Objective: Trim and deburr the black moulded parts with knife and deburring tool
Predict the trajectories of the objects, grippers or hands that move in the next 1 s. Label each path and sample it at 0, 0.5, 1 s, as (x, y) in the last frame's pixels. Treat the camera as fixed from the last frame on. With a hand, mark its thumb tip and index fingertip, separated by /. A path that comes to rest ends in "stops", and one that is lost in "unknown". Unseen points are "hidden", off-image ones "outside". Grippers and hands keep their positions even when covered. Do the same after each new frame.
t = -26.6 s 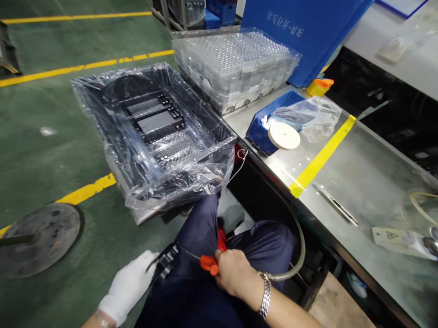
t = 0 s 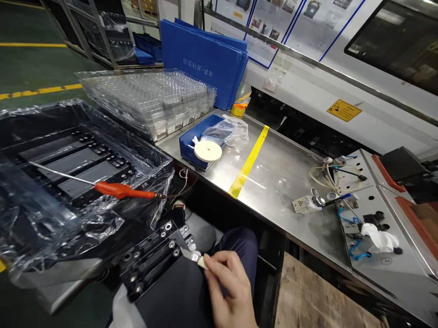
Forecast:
small trimming knife: (200, 261) (211, 247) (219, 254)
right hand: (214, 271)/(204, 256) (222, 257)/(212, 245) (228, 261)/(218, 250)

